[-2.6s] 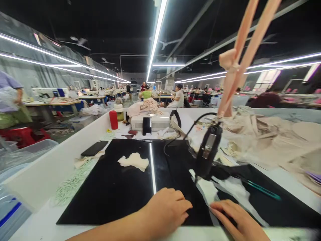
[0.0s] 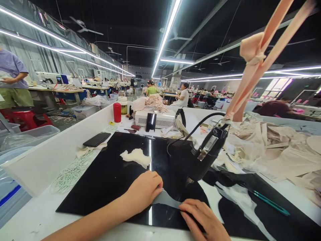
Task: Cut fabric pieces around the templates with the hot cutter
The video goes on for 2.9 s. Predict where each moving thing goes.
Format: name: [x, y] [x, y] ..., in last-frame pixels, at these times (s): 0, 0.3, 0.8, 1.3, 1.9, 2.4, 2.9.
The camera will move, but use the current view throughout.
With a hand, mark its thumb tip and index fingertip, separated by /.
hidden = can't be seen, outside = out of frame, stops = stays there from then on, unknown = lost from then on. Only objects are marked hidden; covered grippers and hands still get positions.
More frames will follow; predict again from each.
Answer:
translucent gray curved piece: [166, 199] [159, 203] [155, 200] [154, 195] [152, 193] [154, 191] [157, 192]
sheer white mesh fabric piece: [241, 198] [241, 198] [241, 198] [241, 198] [241, 198] [241, 198] [236, 192]
left hand: [160, 190]/[161, 191] [159, 195]/[162, 193] [158, 190]/[159, 190] [155, 184]/[155, 186] [151, 181]/[151, 183] [147, 178]/[152, 177] [152, 187]/[154, 191]

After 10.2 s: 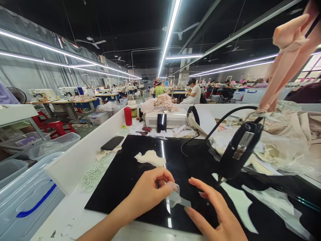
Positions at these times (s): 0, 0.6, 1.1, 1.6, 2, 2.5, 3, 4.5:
sheer white mesh fabric piece: [174, 195] [185, 199] [174, 202] [172, 194] [168, 190] [166, 190] [167, 190] [169, 190]
left hand: [174, 185]/[173, 187] [182, 201]/[177, 199] [176, 196]/[173, 199] [171, 190]/[170, 193] [166, 186]/[164, 186] [164, 192]/[162, 194] [165, 191]/[162, 194] [174, 199]/[172, 195]
right hand: [188, 203]/[191, 183] [188, 196]/[183, 197] unknown

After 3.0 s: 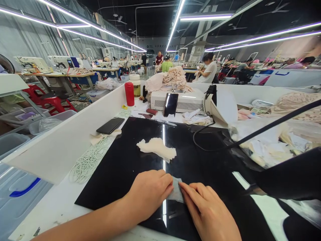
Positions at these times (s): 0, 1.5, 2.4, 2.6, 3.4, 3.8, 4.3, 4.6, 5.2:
black hot cutter: [296, 177] [296, 177] [296, 177] [288, 173] [252, 153] [251, 150] [250, 151] [245, 150] [233, 147]
sheer white mesh fabric piece: [176, 189] [179, 190] [190, 204] stops
left hand: [170, 186]/[167, 188] [183, 198]/[180, 192] [185, 202]/[182, 197] [189, 211]/[186, 202] [188, 213]/[182, 203] stops

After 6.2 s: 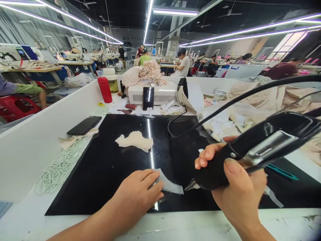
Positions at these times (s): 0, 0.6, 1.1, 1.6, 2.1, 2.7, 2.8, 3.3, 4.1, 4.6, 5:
black hot cutter: [253, 149] [247, 153] [248, 154] [251, 151] [251, 151] [255, 157] [261, 155] [204, 142] [169, 142] stops
sheer white mesh fabric piece: [167, 183] [171, 186] [163, 178] [163, 178] [163, 178] [163, 178] [163, 178] [154, 182] [149, 185] stops
left hand: [164, 193]/[163, 185] [172, 192]/[172, 182] [171, 195]/[173, 187] [180, 209]/[180, 193] [180, 208]/[181, 194] [179, 209]/[181, 195] [179, 210]/[181, 196] [137, 197]/[141, 183] [139, 190]/[139, 184] [139, 188]/[138, 186] [138, 187]/[138, 181]
right hand: [223, 156]/[226, 142] [215, 157]/[220, 143] [211, 161]/[216, 145] [215, 160]/[220, 144] [214, 159]/[220, 144] [217, 160]/[223, 147] [220, 160]/[226, 145] [173, 155]/[182, 138] [145, 152]/[156, 137] stops

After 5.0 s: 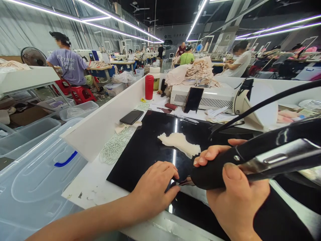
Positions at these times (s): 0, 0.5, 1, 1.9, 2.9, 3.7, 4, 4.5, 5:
black hot cutter: [261, 156] [255, 156] [256, 165] outside [295, 173] [296, 188] outside outside outside
sheer white mesh fabric piece: [193, 191] [193, 191] [193, 191] [193, 191] [193, 191] [193, 191] [200, 194] [194, 189] [195, 192]
left hand: [177, 188]/[178, 183] [177, 190]/[179, 182] [169, 179]/[178, 179] [192, 209]/[210, 190] [192, 224]/[207, 191] [191, 225]/[209, 191] [183, 201]/[183, 195] [199, 207]/[203, 184] [200, 227]/[208, 188]
right hand: [221, 157]/[231, 143] [214, 155]/[225, 144] [220, 163]/[228, 148] [274, 167]/[290, 154] [251, 167]/[263, 154] [248, 182]/[253, 164] [290, 176]/[302, 161] [282, 167]/[296, 156] [262, 168]/[277, 157]

